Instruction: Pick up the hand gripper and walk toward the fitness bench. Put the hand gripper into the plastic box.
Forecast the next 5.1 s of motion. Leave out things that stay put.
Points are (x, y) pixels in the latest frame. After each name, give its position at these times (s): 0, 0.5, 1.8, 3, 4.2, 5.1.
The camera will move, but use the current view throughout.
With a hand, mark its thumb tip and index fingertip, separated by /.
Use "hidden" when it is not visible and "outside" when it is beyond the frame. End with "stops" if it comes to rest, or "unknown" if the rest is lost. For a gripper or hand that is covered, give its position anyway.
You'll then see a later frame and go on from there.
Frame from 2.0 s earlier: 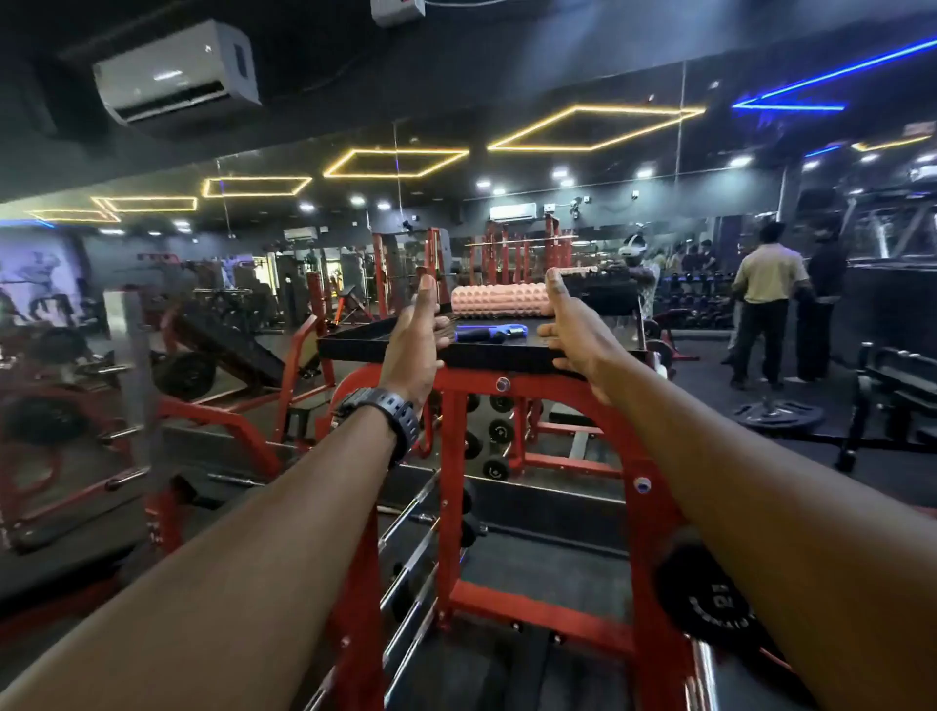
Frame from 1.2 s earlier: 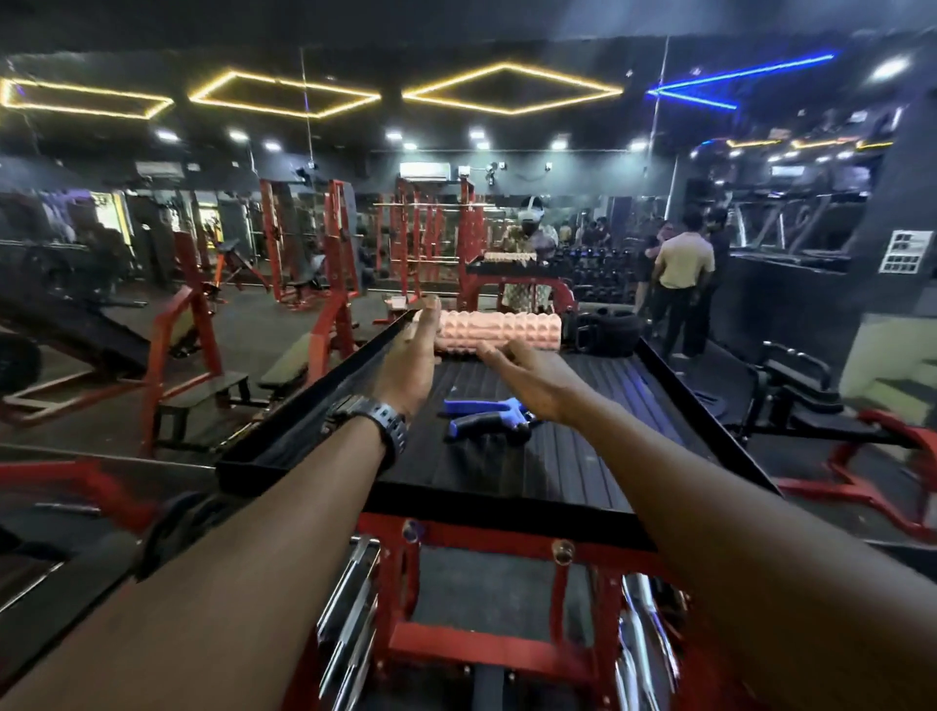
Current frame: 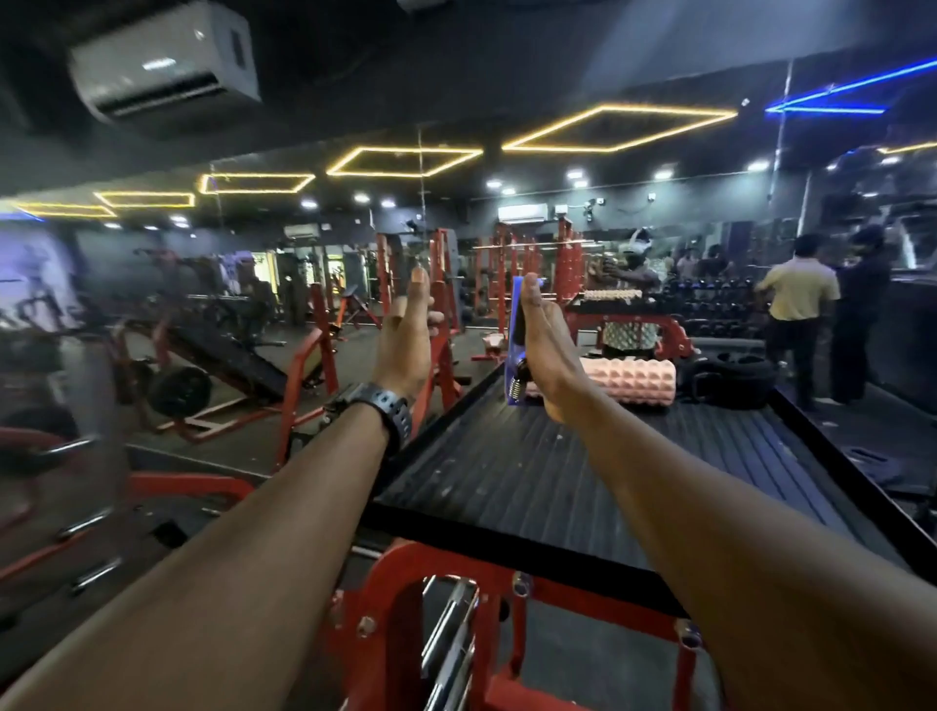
blue hand gripper: (517, 340) (260, 371) hidden hidden hidden hidden
left hand: (426, 260)/(450, 301) outside/(100, 343) unknown
right hand: (527, 282)/(513, 319) (236, 305)/(213, 354) unknown

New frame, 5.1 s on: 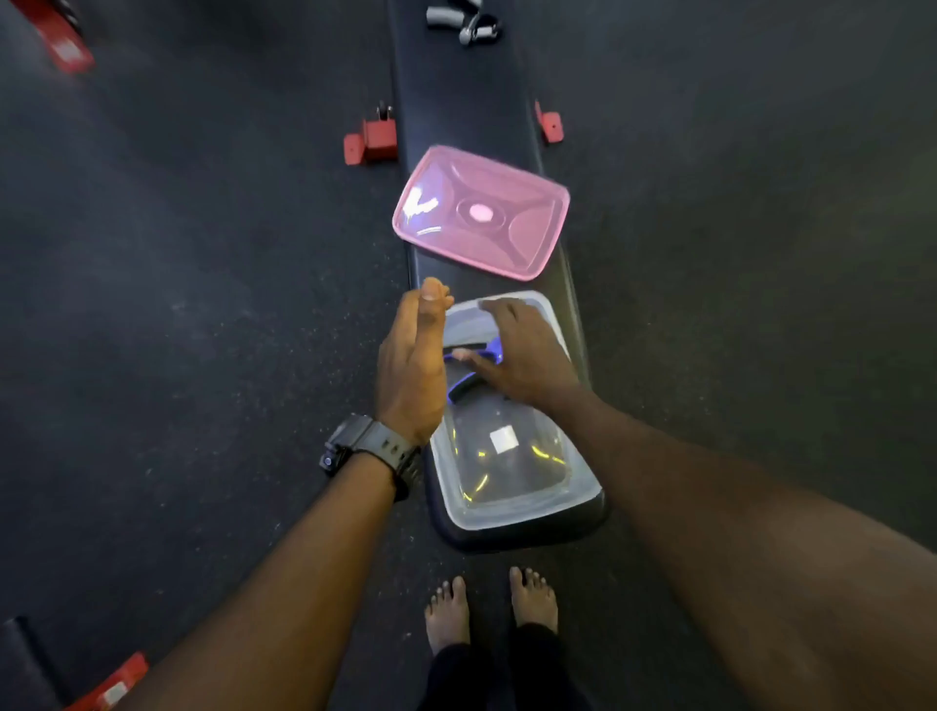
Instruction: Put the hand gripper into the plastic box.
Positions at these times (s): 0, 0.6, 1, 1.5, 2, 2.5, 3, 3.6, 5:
grey and black hand gripper: (466, 21) (466, 21) (466, 21) (466, 21) (466, 21) (466, 21) (466, 21) (477, 11) outside

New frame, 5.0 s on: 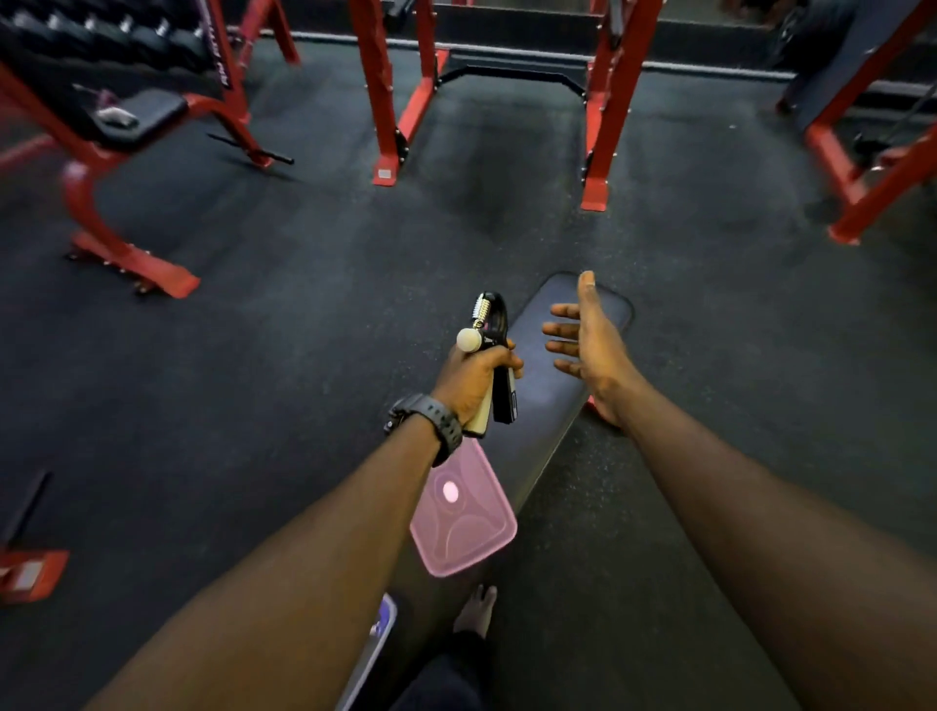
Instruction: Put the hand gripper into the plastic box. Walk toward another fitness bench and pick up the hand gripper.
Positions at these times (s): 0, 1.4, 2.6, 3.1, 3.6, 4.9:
grey and black hand gripper: (489, 359) (333, 630) (327, 651) stops
left hand: (509, 372)/(511, 361) (346, 644)/(314, 622) unknown
right hand: (582, 280)/(542, 314) (315, 565)/(322, 579) outside unknown

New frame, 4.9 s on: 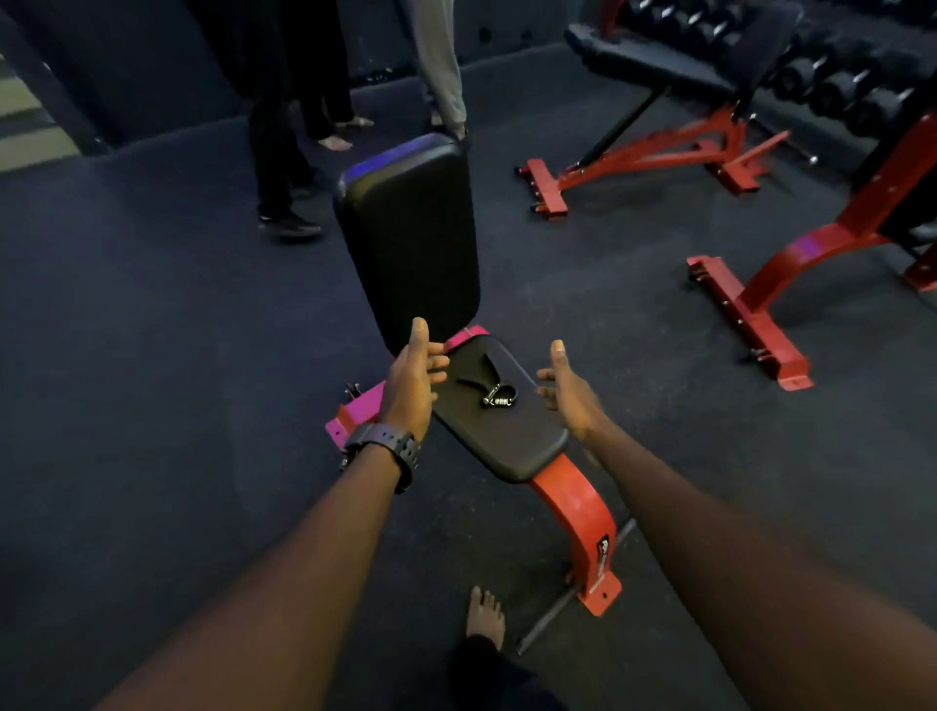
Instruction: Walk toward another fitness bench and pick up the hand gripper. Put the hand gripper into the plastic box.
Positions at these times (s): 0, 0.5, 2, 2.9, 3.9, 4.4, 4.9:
black hand gripper: (489, 386) (487, 376) outside hidden hidden outside outside
left hand: (421, 318)/(447, 346) (441, 317)/(455, 334) unknown
right hand: (553, 340)/(531, 375) (474, 375)/(501, 367) unknown

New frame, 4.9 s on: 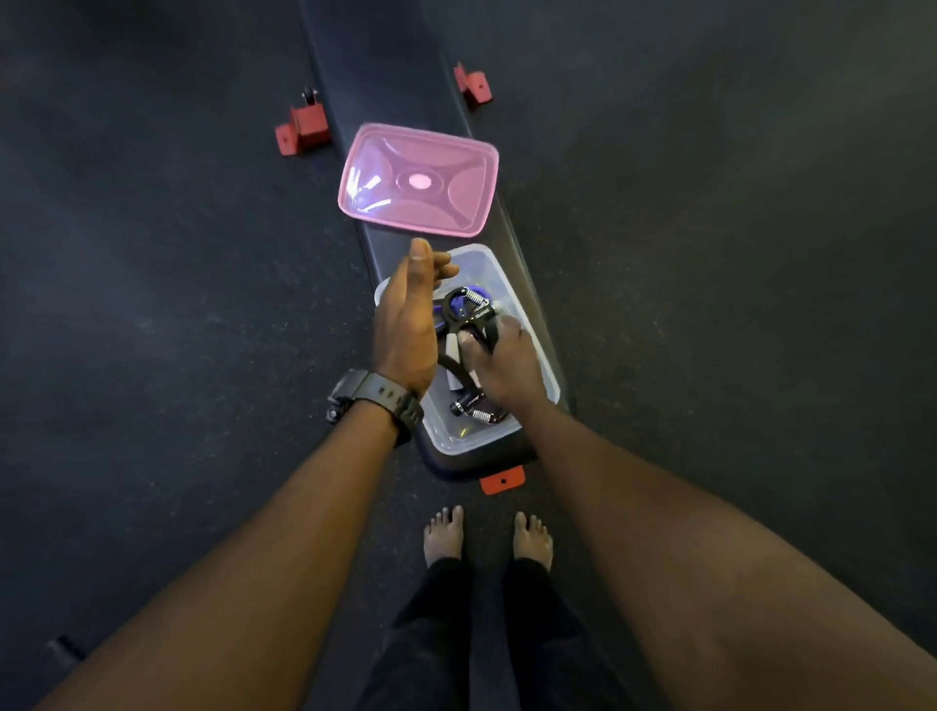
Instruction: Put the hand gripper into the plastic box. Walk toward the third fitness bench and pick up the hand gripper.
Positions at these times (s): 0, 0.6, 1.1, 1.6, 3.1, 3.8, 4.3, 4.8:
left hand: (413, 244)/(458, 263) (473, 123)/(529, 203) unknown
right hand: (466, 325)/(493, 325) (625, 209)/(565, 272) outside unknown

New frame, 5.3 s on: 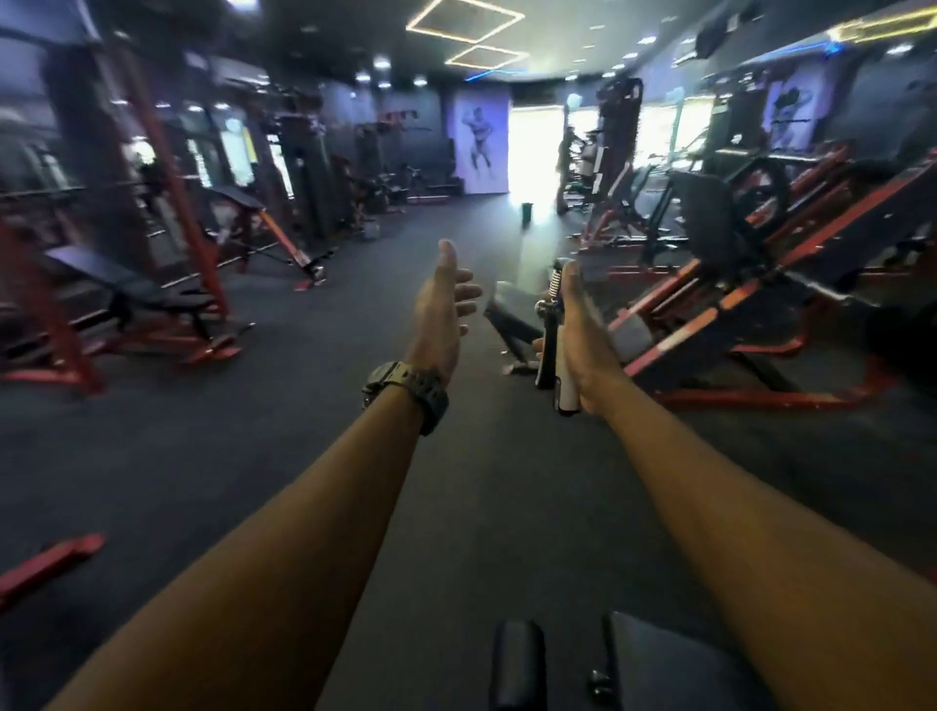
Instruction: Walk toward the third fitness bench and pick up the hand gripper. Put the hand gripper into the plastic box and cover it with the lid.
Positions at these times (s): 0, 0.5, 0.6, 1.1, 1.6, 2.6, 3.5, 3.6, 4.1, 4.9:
grey and black hand gripper: (556, 337) outside outside outside outside outside outside outside outside outside
left hand: (443, 248)/(474, 278) outside outside outside outside outside outside outside outside outside
right hand: (570, 262)/(536, 288) outside outside outside outside outside outside outside outside outside

